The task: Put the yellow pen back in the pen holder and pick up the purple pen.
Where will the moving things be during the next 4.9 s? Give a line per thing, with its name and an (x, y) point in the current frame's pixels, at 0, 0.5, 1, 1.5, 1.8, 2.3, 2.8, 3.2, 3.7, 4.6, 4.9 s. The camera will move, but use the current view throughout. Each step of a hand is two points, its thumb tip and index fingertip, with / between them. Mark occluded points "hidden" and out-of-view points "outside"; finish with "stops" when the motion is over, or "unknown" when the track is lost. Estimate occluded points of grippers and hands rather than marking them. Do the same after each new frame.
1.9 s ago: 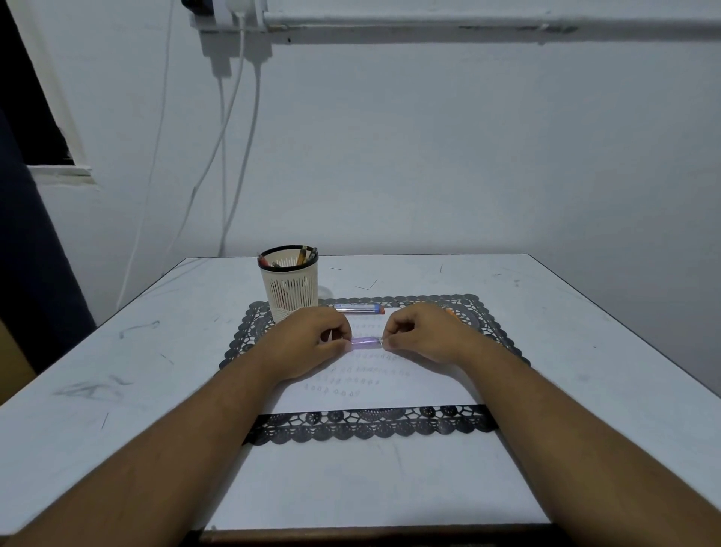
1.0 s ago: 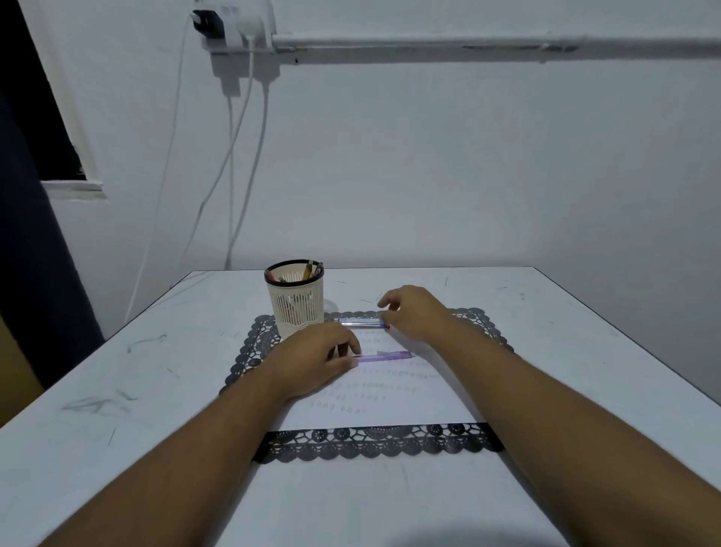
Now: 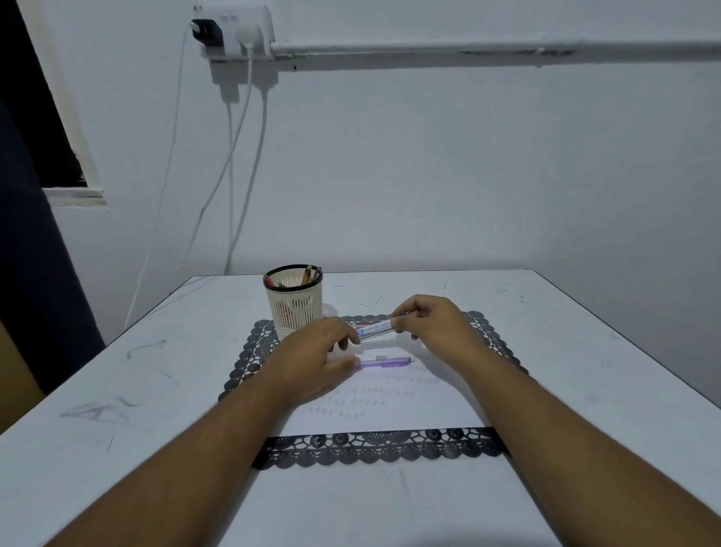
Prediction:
clear pencil lead case with blue cap: (375, 329) (352, 330) (354, 326) (352, 325) (351, 325) (349, 320) (349, 318) (345, 326) stops
left hand: (360, 358)/(359, 344) (358, 338)/(355, 327) (354, 330)/(351, 320) (353, 329)/(351, 319) (350, 331)/(351, 319) (358, 327)/(354, 311) (362, 324)/(352, 313) (356, 333)/(345, 324) (358, 330)/(352, 314) stops
right hand: (395, 322)/(396, 321) (365, 324)/(364, 321) (371, 320)/(365, 325) (372, 321)/(369, 324) (376, 323)/(372, 324) (370, 327)/(364, 329) (368, 330)/(363, 329) (370, 323)/(367, 327) (370, 318)/(372, 318) stops

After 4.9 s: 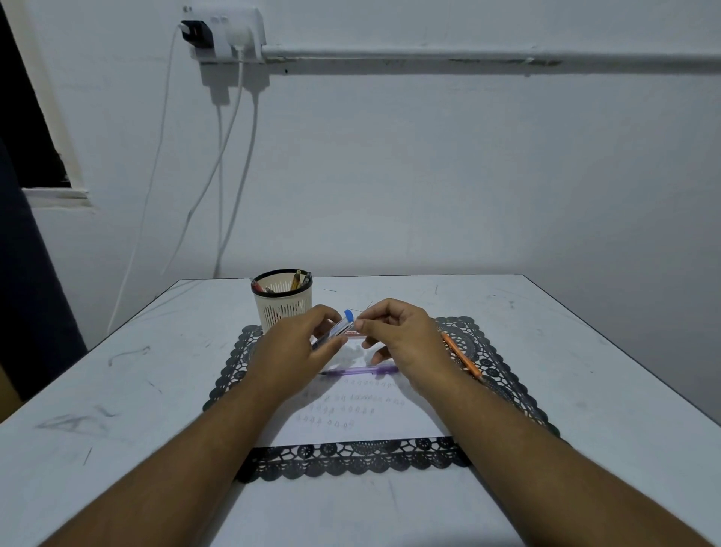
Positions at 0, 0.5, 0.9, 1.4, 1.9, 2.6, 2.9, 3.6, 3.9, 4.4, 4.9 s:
clear pencil lead case with blue cap: (335, 333) (335, 333) (335, 333) (337, 333) (334, 326) (330, 323) (329, 323) (338, 328) (353, 327) (364, 331) (366, 330)
left hand: (346, 337)/(341, 321) (347, 338)/(341, 323) (345, 339)/(341, 323) (346, 340)/(342, 325) (344, 333)/(341, 307) (341, 323)/(335, 305) (340, 322)/(334, 305) (342, 329)/(346, 314) (343, 326)/(343, 333) (363, 328)/(354, 339) (356, 321)/(363, 320)
right hand: (357, 325)/(360, 324) (363, 319)/(366, 318) (362, 318)/(363, 315) (367, 312)/(366, 313) (387, 298)/(387, 296) (384, 304)/(382, 301) (383, 305)/(381, 303) (401, 296)/(399, 293) (415, 301)/(412, 297) (417, 306)/(416, 299) (422, 299)/(421, 294)

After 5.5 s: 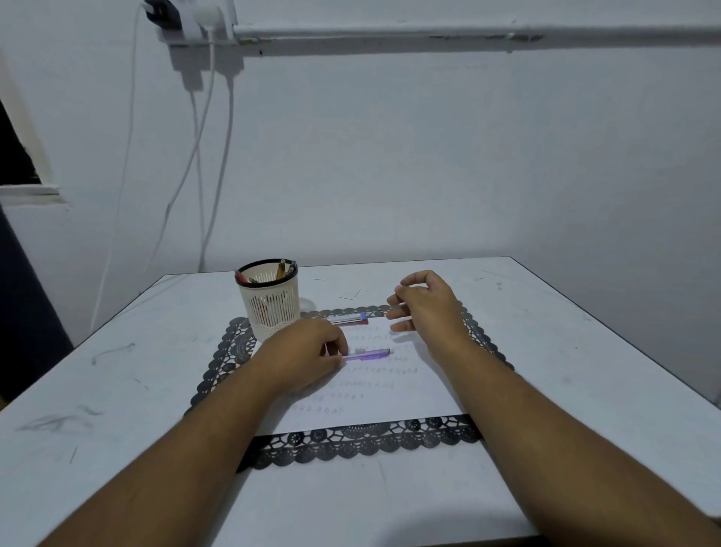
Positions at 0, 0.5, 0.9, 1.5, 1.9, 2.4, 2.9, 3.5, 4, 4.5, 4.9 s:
purple mechanical pencil: (353, 356) (347, 333) (339, 316) stops
left hand: (344, 356)/(347, 351) (332, 335)/(336, 338) (327, 323)/(330, 324) (328, 318)/(330, 321) (329, 318)/(332, 320) stops
right hand: (401, 290)/(402, 286) (399, 284)/(404, 287) (393, 282)/(397, 283) (394, 279)/(396, 274) (387, 286)/(391, 277) (395, 278)/(399, 271) stops

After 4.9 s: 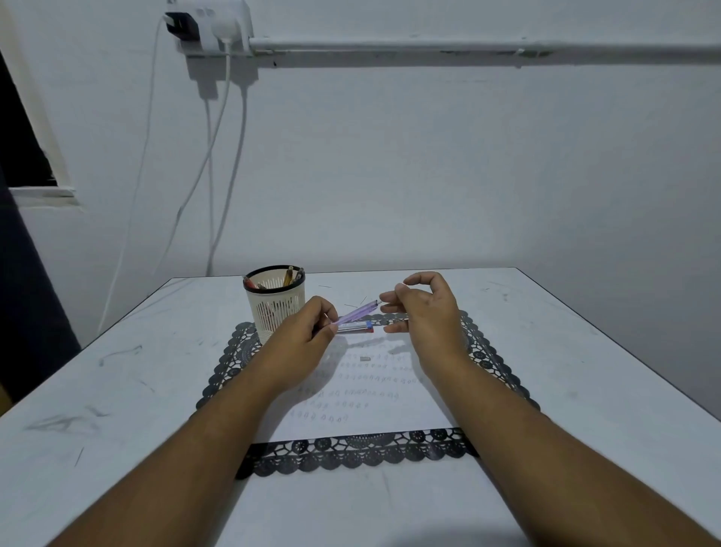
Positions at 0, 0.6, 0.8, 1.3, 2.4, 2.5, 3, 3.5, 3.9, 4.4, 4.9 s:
small silver pencil end cap: (365, 359) (365, 359) (365, 359) (365, 359) (365, 359) (365, 359) (365, 359) (363, 361) (364, 360) (362, 361) (382, 316)
left hand: (337, 320)/(338, 325) (337, 321)/(339, 325) (337, 321)/(338, 325) (337, 321)/(339, 325) (335, 319)/(336, 324) (334, 320)/(336, 324) (330, 313)/(331, 317) (329, 315)/(331, 318) (329, 317)/(331, 320) (323, 316)/(326, 321) (324, 319)/(327, 323)
right hand: (400, 286)/(405, 284) (400, 286)/(405, 284) (399, 286)/(404, 285) (400, 285)/(404, 284) (388, 295)/(378, 300) (388, 297)/(377, 302) (374, 322)/(369, 327) (364, 358)/(363, 361) (364, 353)/(366, 359) (359, 362)/(361, 361) (390, 318)/(384, 319)

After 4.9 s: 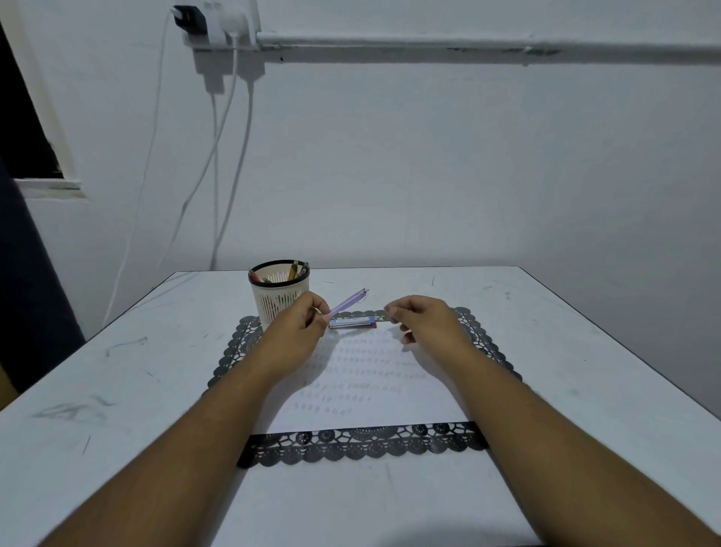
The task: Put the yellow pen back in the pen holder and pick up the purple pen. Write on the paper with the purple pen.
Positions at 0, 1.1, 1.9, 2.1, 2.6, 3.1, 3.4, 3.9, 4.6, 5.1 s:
purple mechanical pencil: (337, 310) (349, 317) (378, 299) (387, 301) (393, 307) stops
small silver pencil end cap: (386, 311) (382, 303) (406, 290) (412, 287) (430, 277) hidden hidden hidden (430, 276) (429, 277)
left hand: (328, 313)/(331, 317) (338, 317)/(340, 322) (351, 318)/(364, 332) (359, 330)/(362, 342) (359, 336)/(358, 341) (360, 337)/(358, 344) stops
right hand: (394, 313)/(387, 314) (388, 294)/(381, 309) (410, 272)/(400, 274) (412, 269)/(401, 268) (428, 274)/(422, 293) (426, 275)/(425, 294) (424, 276)/(424, 296) (424, 275)/(417, 291) (427, 276)/(421, 296) (424, 279)/(424, 298)

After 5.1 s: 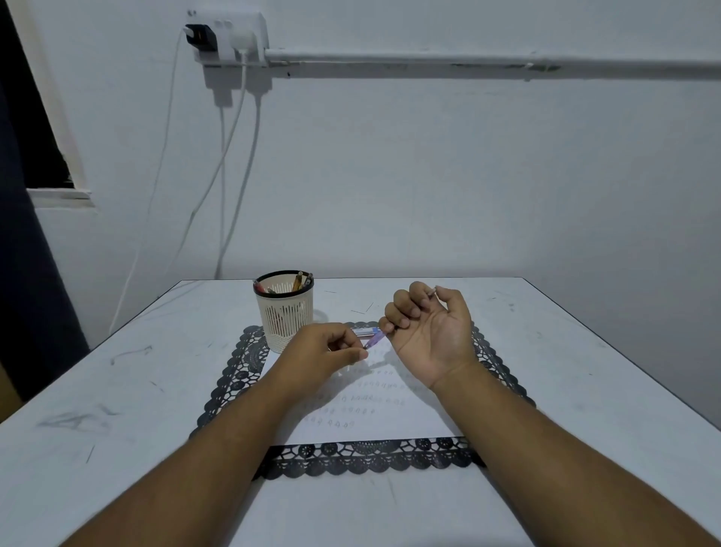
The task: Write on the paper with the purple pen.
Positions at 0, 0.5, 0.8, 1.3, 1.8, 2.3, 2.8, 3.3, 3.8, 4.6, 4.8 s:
left hand: (365, 353)/(361, 357) (366, 354)/(362, 356) (366, 354)/(361, 357) (362, 353)/(364, 355) (362, 355)/(365, 353) (362, 355)/(365, 354) (362, 354)/(364, 356) (361, 355)/(364, 354) (362, 354)/(364, 355) (359, 341)/(361, 346) (350, 328)/(351, 335)
right hand: (428, 291)/(428, 309) (427, 289)/(426, 310) (429, 290)/(426, 310) (435, 288)/(428, 311) (434, 291)/(433, 309) (433, 294)/(435, 311) (432, 291)/(431, 310) (436, 291)/(434, 311) (436, 293)/(437, 310) (419, 286)/(419, 299) (392, 293)/(377, 304)

